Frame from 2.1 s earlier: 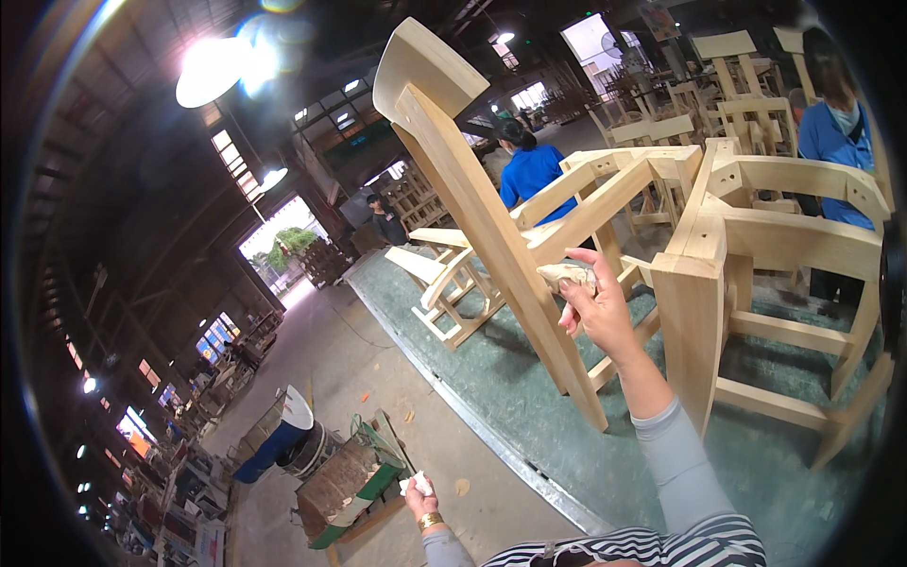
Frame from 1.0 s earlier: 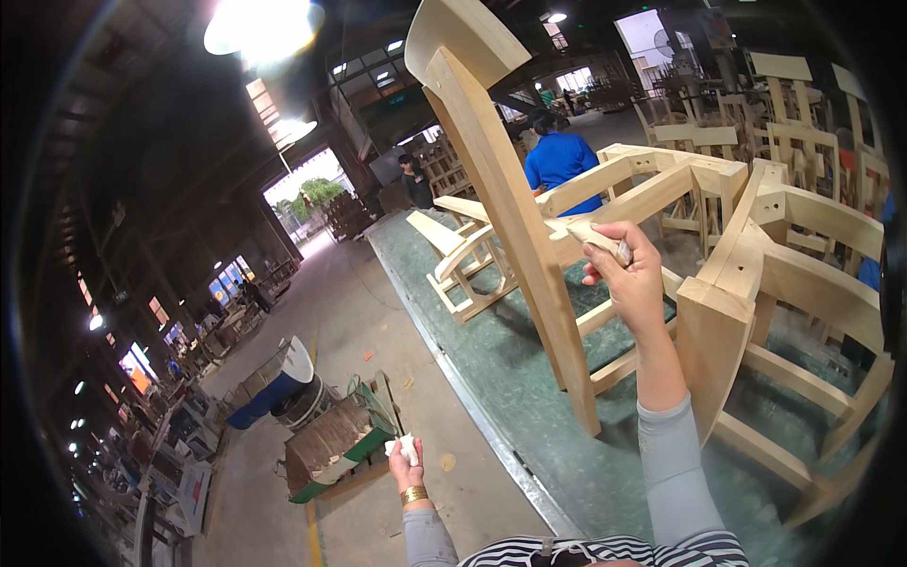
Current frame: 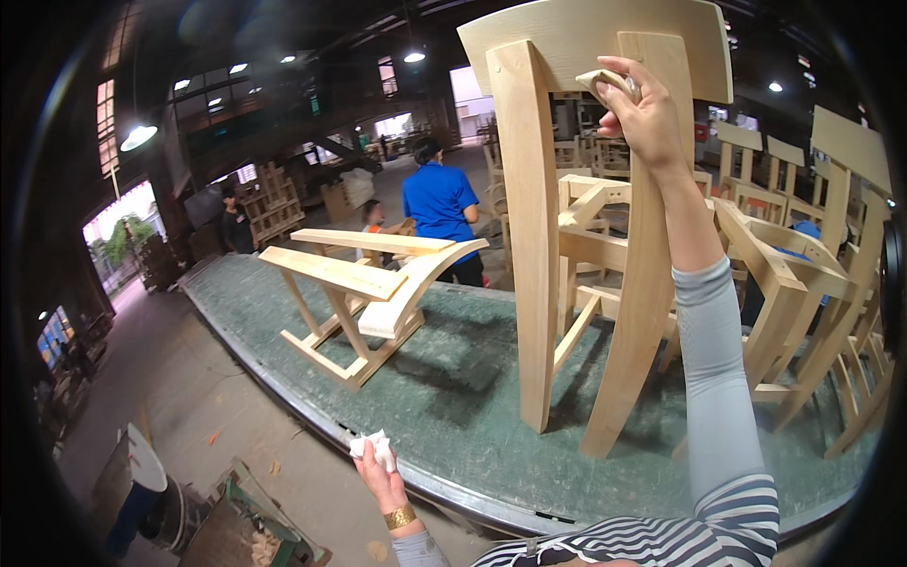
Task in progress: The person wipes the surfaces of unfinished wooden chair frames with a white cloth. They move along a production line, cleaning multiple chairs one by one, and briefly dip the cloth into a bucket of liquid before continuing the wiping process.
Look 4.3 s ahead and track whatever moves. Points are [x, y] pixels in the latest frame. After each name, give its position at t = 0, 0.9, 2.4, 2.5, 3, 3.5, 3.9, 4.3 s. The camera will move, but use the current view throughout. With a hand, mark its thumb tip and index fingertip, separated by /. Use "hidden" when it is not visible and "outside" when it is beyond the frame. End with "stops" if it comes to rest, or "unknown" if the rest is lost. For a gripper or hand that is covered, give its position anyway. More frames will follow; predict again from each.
beige wood filler piping bag: [609, 84] [562, 42] [567, 66] [568, 80] [562, 56] [548, 35] [570, 86] [570, 248]
folded white wiping cloth: [374, 449] [387, 443] [390, 443] [389, 444] [394, 444] [394, 444] [394, 444] [431, 420]
left hand: [365, 442]/[364, 438] [377, 434]/[379, 433] [381, 435]/[381, 433] [381, 436]/[381, 434] [386, 435]/[384, 434] [386, 436]/[386, 435] [386, 436]/[386, 434] [427, 414]/[427, 407]
right hand: [602, 84]/[599, 68] [550, 45]/[549, 40] [569, 71]/[558, 62] [572, 81]/[561, 72] [566, 59]/[553, 48] [552, 35]/[536, 25] [574, 92]/[560, 84] [568, 259]/[567, 248]

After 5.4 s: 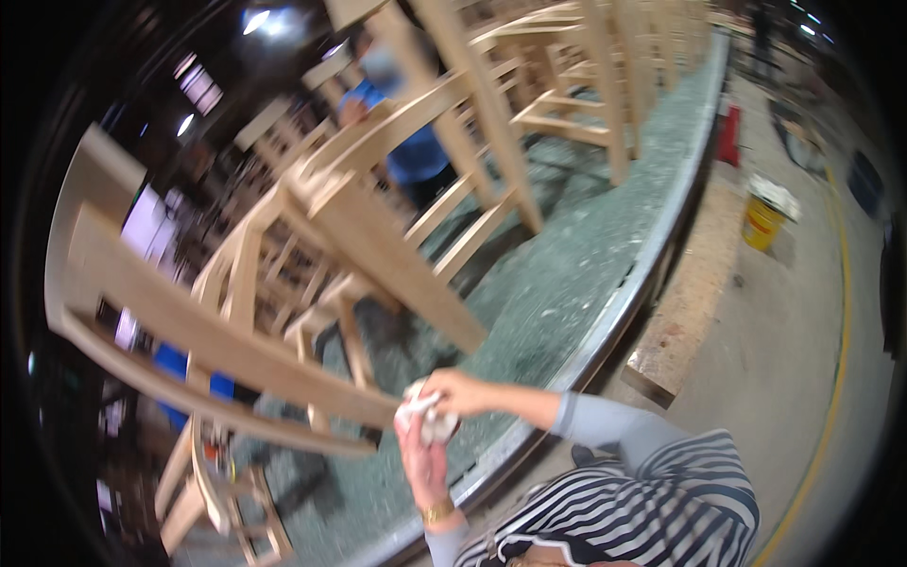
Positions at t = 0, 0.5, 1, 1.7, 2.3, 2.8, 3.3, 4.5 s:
beige wood filler piping bag: [422, 393] [424, 356] [403, 411] [393, 443] [343, 524] [330, 515] [321, 530] [327, 543]
folded white wiping cloth: [429, 420] [427, 385] [422, 431] [458, 411] [153, 360] [69, 278] [59, 268] [82, 268]
crumpled white cloth: hidden [399, 428] [440, 450] [420, 460] [367, 537] [354, 527] [343, 540] [348, 551]
left hand: [415, 414]/[409, 396] [393, 437]/[387, 423] [401, 424]/[407, 409] [378, 451]/[388, 440] [333, 529]/[337, 521] [322, 521]/[326, 511] [314, 536]/[316, 526] [319, 547]/[322, 537]
right hand: [434, 407]/[421, 394] [436, 373]/[414, 348] [419, 415]/[388, 406] [453, 411]/[441, 405] [156, 354]/[145, 350] [68, 272]/[66, 271] [52, 274]/[55, 259] [73, 267]/[78, 248]

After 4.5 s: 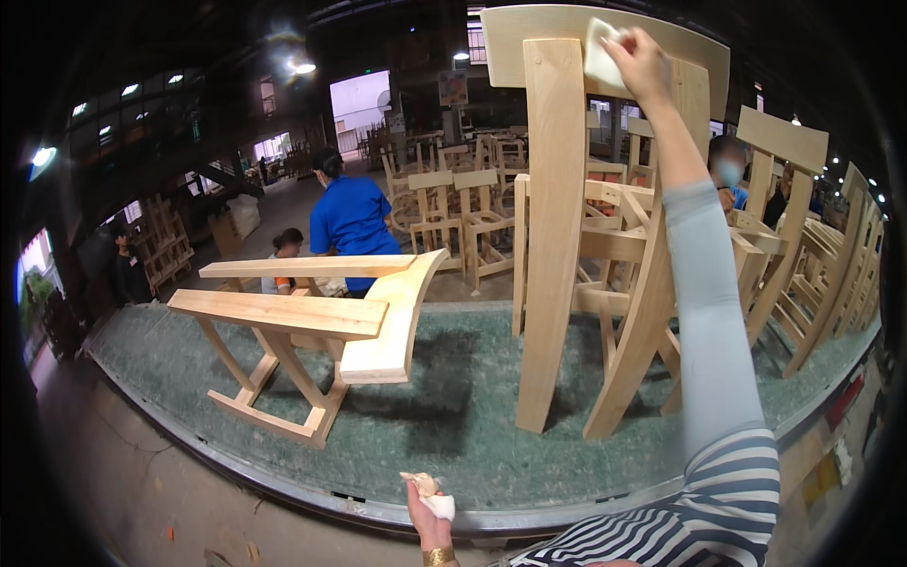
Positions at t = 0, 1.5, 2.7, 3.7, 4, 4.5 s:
beige wood filler piping bag: [422, 483] [433, 482] [441, 487] [459, 475] [465, 479] [506, 447]
folded white wiping cloth: [602, 54] [592, 114] [591, 85] [594, 36] [639, 35] [593, 251]
crumpled white cloth: [441, 506] [449, 506] [456, 509] [472, 498] [475, 502] [504, 480]
left hand: [408, 481]/[421, 474] [418, 478]/[430, 473] [424, 484]/[436, 478] [441, 472]/[453, 467] [435, 480]/[450, 473] [487, 446]/[501, 445]
right hand: [606, 42]/[622, 46] [609, 89]/[600, 76] [610, 79]/[597, 71] [603, 64]/[590, 48] [625, 35]/[614, 28] [593, 250]/[588, 247]

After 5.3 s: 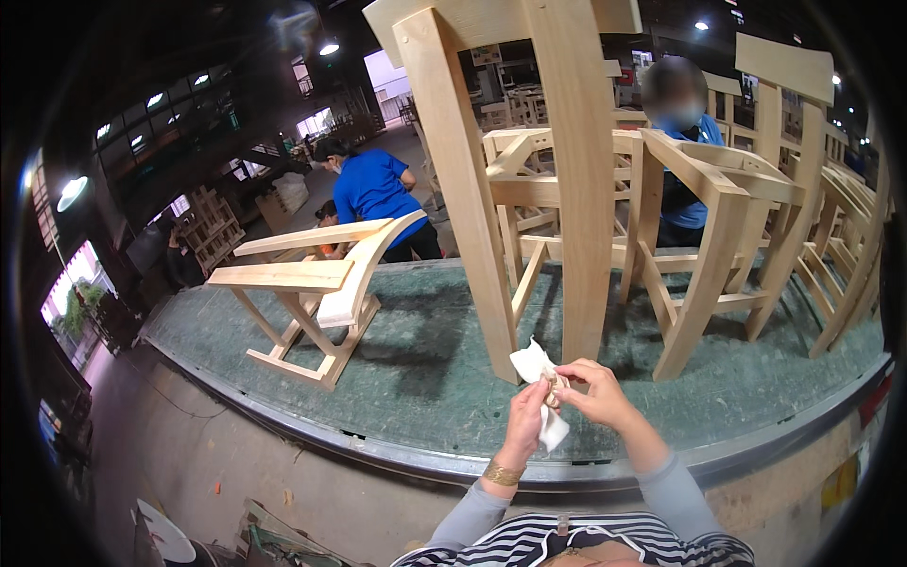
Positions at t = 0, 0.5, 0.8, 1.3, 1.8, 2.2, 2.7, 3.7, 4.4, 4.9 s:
beige wood filler piping bag: [557, 388] [595, 357] [654, 297] [646, 228] [679, 221] [704, 204] [717, 222] outside outside outside
folded white wiping cloth: [531, 363] [531, 350] [420, 293] [453, 227] [493, 253] [494, 267] [491, 265] [509, 270] [510, 273] [514, 276]
crumpled white cloth: [553, 430] [546, 417] [458, 345] hidden hidden hidden hidden [496, 307] stops
left hand: [537, 382]/[552, 381] [541, 367]/[545, 360] [442, 306]/[440, 297] [462, 246]/[463, 249] [499, 272]/[499, 280] [505, 294]/[503, 295] [502, 289]/[494, 299] [511, 298]/[507, 299] [509, 303]/[508, 298] [512, 306]/[508, 302]
right hand: [555, 395]/[554, 372] [603, 359]/[597, 347] [653, 304]/[651, 296] [630, 233]/[648, 223] [680, 228]/[685, 214] [716, 208]/[716, 183] [740, 211]/[721, 207] outside outside outside

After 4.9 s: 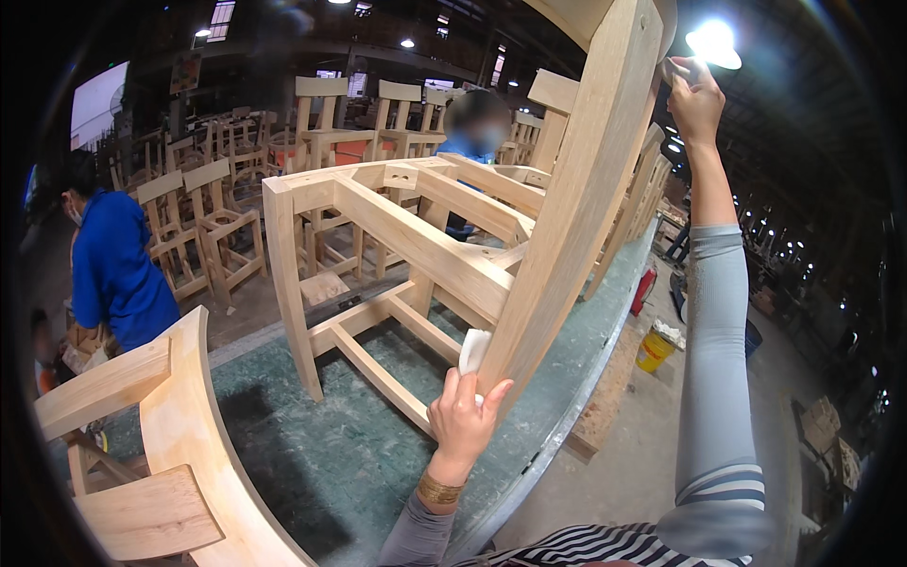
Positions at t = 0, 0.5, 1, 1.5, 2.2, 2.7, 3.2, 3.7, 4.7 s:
beige wood filler piping bag: [679, 69] [677, 74] [676, 67] [670, 79] [670, 76] [669, 80] [654, 97] [654, 87] [640, 98]
right hand: [674, 68]/[672, 60] [662, 67]/[663, 65] [673, 71]/[666, 58] [666, 82]/[661, 70] [665, 81]/[660, 70] [663, 86]/[654, 76] [655, 99]/[647, 89] [651, 92]/[646, 84] [644, 98]/[639, 89]

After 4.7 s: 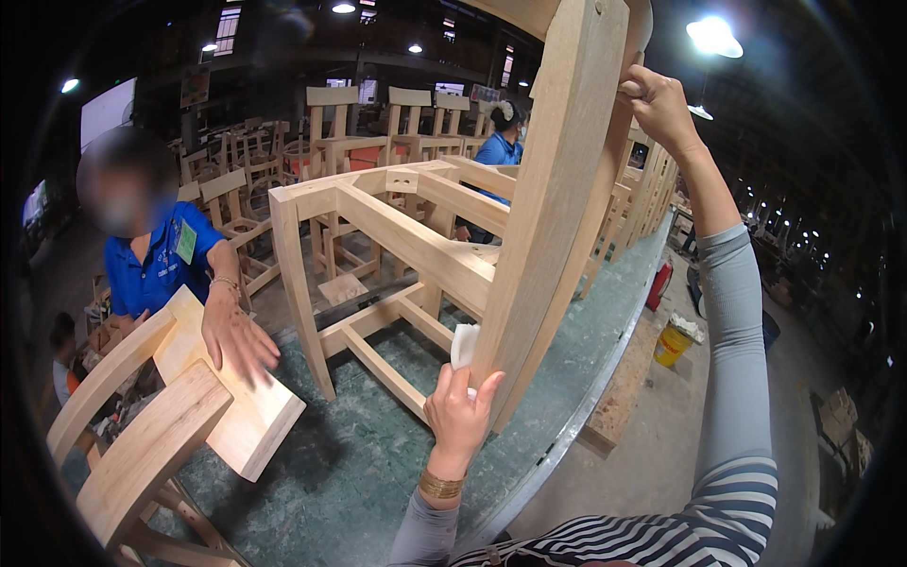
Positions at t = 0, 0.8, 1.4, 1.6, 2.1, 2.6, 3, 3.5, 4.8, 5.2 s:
beige wood filler piping bag: [631, 88] [694, 62] [646, 67] [653, 57] [706, 80] [582, 353] [533, 366] [514, 399] [478, 412] [470, 410]
folded white wiping cloth: [465, 346] [451, 344] [455, 370] [469, 373] [525, 351] [568, 310] [665, 148] [636, 69] [621, 95] [687, 56]
crumpled white cloth: [471, 394] [464, 398] [465, 423] [474, 427] [532, 430] [569, 425] [521, 437] [503, 458] [480, 470] [477, 467]
left hand: [499, 376]/[474, 381] [484, 378]/[470, 368] [479, 400]/[477, 383] [490, 405]/[488, 388] [549, 403]/[548, 375] [588, 355]/[594, 352] [543, 370]/[546, 358] [521, 400]/[524, 393] [486, 412]/[487, 405] [476, 410]/[477, 403]
right hand: [635, 88]/[630, 78] [671, 57]/[675, 52] [645, 68]/[638, 62] [651, 60]/[646, 54] [697, 77]/[689, 72] [624, 317]/[622, 281] [676, 144]/[669, 129] [641, 51]/[647, 63] [618, 88]/[629, 78] [682, 40]/[689, 41]

